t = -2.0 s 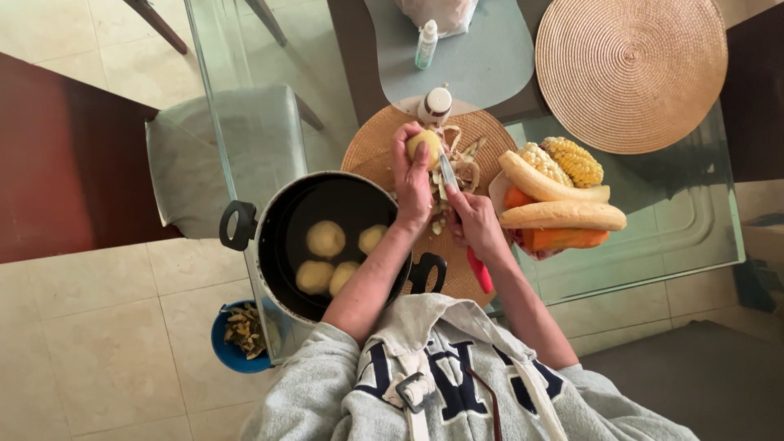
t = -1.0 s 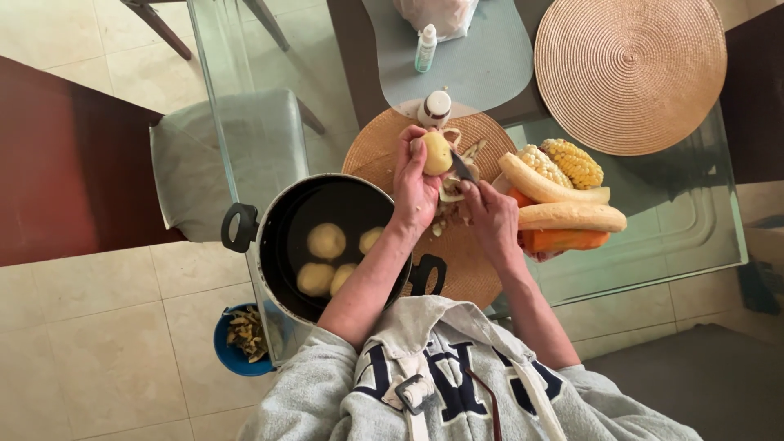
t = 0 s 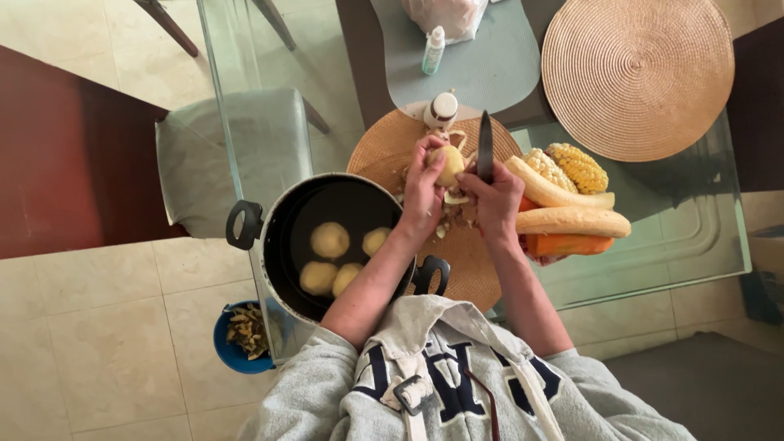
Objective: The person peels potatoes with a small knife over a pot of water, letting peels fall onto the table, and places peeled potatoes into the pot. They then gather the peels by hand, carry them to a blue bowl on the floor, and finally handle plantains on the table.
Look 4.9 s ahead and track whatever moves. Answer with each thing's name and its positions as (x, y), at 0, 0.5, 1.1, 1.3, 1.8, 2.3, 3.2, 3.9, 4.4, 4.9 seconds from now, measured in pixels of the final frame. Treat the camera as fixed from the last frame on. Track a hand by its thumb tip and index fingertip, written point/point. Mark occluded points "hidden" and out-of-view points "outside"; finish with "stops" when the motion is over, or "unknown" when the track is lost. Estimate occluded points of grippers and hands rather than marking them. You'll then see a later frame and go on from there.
red-handled knife: (484, 180) (486, 174) (493, 171) (489, 173) (487, 178) (486, 178) (471, 192) (467, 191) (469, 189) (480, 207)
left hand: (439, 154)/(441, 144) (427, 148)/(438, 144) (444, 181)/(446, 133) (457, 184)/(450, 137) (470, 184)/(457, 146) (462, 183)/(449, 145) (432, 155)/(447, 151) (434, 148)/(442, 142) (438, 149)/(446, 143) (429, 145)/(440, 144)
right hand: (460, 174)/(467, 171) (465, 164)/(469, 166) (471, 166)/(478, 161) (482, 157)/(475, 163) (484, 157)/(477, 163) (478, 162)/(476, 160) (454, 178)/(454, 185) (455, 178)/(454, 185) (457, 176)/(457, 185) (478, 174)/(473, 209)

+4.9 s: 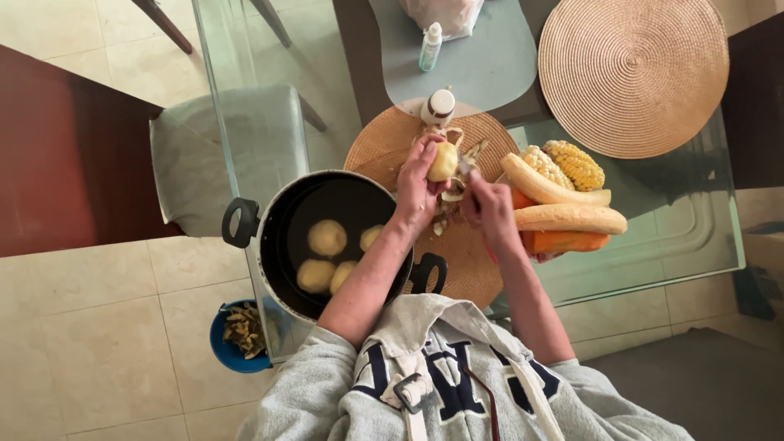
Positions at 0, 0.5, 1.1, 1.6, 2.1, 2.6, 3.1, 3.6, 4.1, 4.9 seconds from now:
peeled potato: (442, 162) (444, 165) (438, 171) (412, 188) (457, 202) (459, 204) (459, 199) (461, 208) (438, 201) (383, 207)
red-handled knife: (479, 206) (471, 194) (475, 200) (477, 185) (512, 209) (513, 219) (509, 211) (509, 222) (504, 222) (420, 217)
left hand: (429, 144)/(440, 143) (453, 191)/(448, 145) (452, 200)/(444, 153) (423, 184)/(421, 169) (471, 209)/(479, 171) (469, 218)/(474, 169) (455, 209)/(465, 166) (467, 220)/(476, 172) (456, 194)/(442, 156) (382, 186)/(387, 185)
right hand: (477, 173)/(472, 208) (460, 179)/(460, 167) (464, 179)/(459, 174) (467, 160)/(461, 158) (478, 196)/(477, 180) (470, 196)/(476, 177) (470, 195)/(472, 170) (463, 198)/(473, 183) (468, 196)/(475, 196) (401, 208)/(396, 191)

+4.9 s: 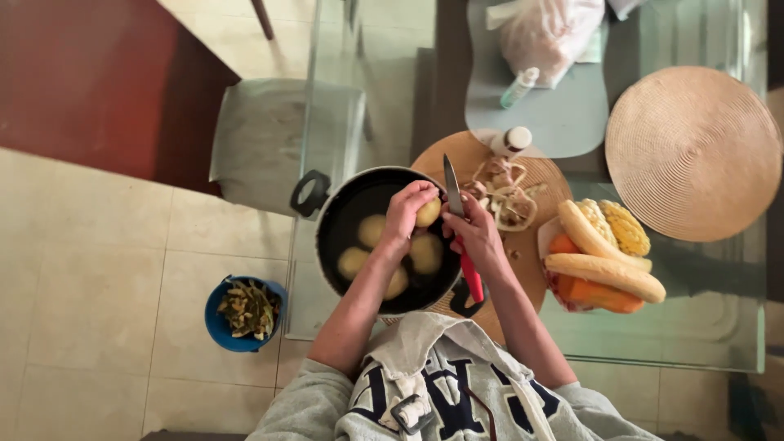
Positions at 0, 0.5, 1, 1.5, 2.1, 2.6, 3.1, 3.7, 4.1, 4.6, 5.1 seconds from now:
peeled potato: (426, 211) (411, 211) (409, 215) (410, 219) (410, 225) (411, 231) (410, 222) (392, 224) (378, 226) stops
red-handled knife: (462, 229) (440, 235) (444, 245) (448, 254) (443, 251) (446, 258) (444, 257) (457, 242) (508, 234) (524, 249) (509, 256)
left hand: (431, 191)/(435, 192) (415, 224)/(423, 198) (405, 218)/(411, 207) (415, 224)/(421, 207) (417, 201)/(418, 212) (404, 229)/(406, 219) (405, 217)/(412, 200) (436, 201)/(438, 201) (486, 220)/(497, 209) (484, 217)/(504, 208) (481, 226)/(488, 222)
right hand: (446, 215)/(445, 198) (425, 232)/(428, 210) (429, 223)/(426, 209) (431, 231)/(431, 210) (427, 226)/(427, 213) (419, 230)/(426, 217) (423, 227)/(425, 221) (449, 220)/(446, 219) (497, 231)/(508, 214) (511, 246)/(519, 233) (508, 251)/(521, 233)

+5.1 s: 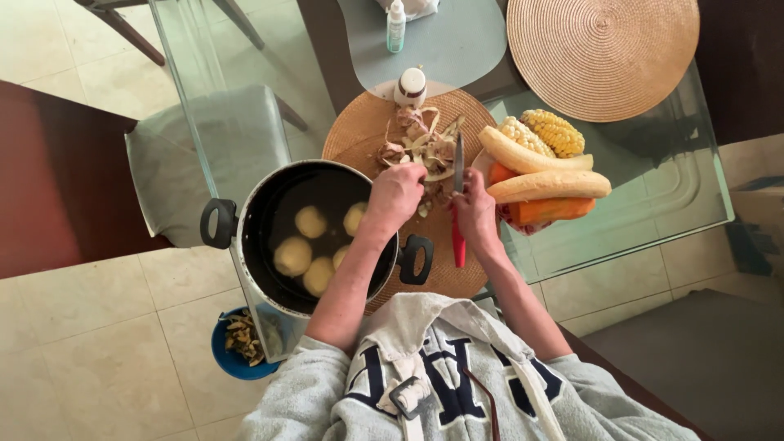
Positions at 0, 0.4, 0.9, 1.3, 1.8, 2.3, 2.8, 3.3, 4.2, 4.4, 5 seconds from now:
red-handled knife: (458, 200) (464, 206) (473, 208) (481, 209) stops
black two-handled pot: (317, 238) (317, 238) (317, 238) (317, 238) (310, 257) (317, 252) (328, 250) (326, 236) (311, 225) (308, 227) (306, 238)
left hand: (418, 183)/(423, 176) (416, 177)/(426, 170) (410, 195)/(420, 188) (377, 221)/(382, 212) (324, 227)/(325, 216) (283, 255)/(280, 241) (267, 264)/(266, 244) (261, 235)/(264, 223) (244, 218)/(244, 205) (238, 221)/(233, 205) (230, 260)/(217, 237)
right hand: (457, 195)/(463, 173) (463, 203)/(476, 170) (429, 201)/(426, 187) (397, 206)/(392, 188) (393, 208)/(388, 177) (401, 225)/(390, 183) (409, 230)/(391, 186) (407, 226)/(389, 179) (396, 211)/(378, 173) (393, 210)/(377, 176) (383, 203)/(366, 178)

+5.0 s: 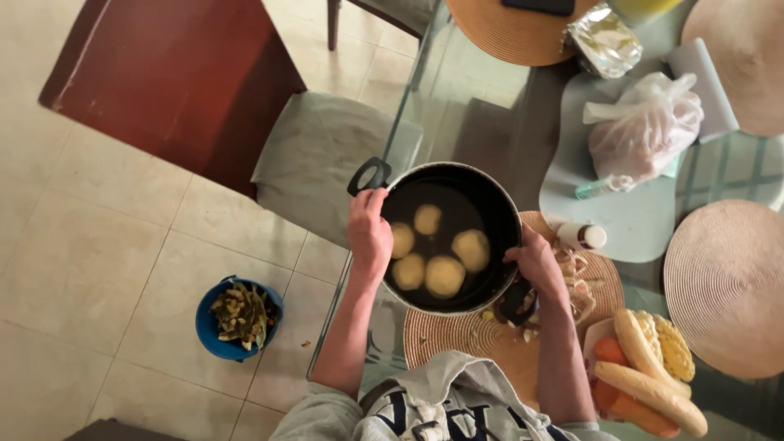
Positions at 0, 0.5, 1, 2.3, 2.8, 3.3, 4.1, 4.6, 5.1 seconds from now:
black two-handled pot: (447, 239) (443, 229) (438, 225) (476, 216) stops
pile of potato peels: (567, 283) (567, 283) (567, 283) (571, 267) (582, 257) (570, 265) (585, 262) (611, 267) (612, 275)
left hand: (375, 214)/(384, 191) (372, 214)/(379, 192) (388, 208)/(389, 185) (568, 283)/(559, 235) (580, 285)/(571, 245) (564, 274)/(546, 238) (578, 273)/(576, 252) (624, 274)/(626, 253) (622, 275)/(622, 250)
right hand: (507, 256)/(504, 228) (499, 231)/(502, 201) (497, 231)/(513, 204) (562, 279)/(601, 270) (572, 280)/(590, 269) (572, 277)/(604, 274) (573, 284)/(596, 276) (611, 284)/(627, 272) (629, 293)/(628, 268)

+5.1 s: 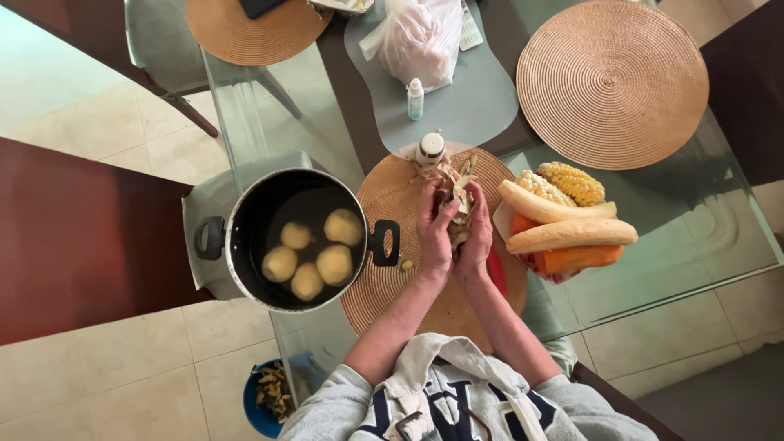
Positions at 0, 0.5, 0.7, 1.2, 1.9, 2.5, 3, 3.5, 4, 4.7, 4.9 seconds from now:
pile of potato peels: (454, 202) (434, 220) (407, 238) (337, 301) (226, 381) outside outside outside (214, 434) outside outside
left hand: (454, 201)/(446, 176) (434, 225)/(424, 198) (404, 244)/(385, 212) (332, 321)/(315, 286) (228, 391)/(199, 364) outside outside outside (200, 440)/(197, 436) (194, 429)/(183, 424) (200, 426)/(189, 417)
right hand: (480, 205)/(473, 181) (463, 219)/(455, 194) (441, 234)/(430, 207) (375, 295)/(364, 262) (264, 363)/(246, 328) outside/(116, 431) (162, 440)/(156, 424) (195, 424)/(188, 420) (198, 427)/(191, 424) (187, 434)/(178, 425) (189, 431)/(180, 421)

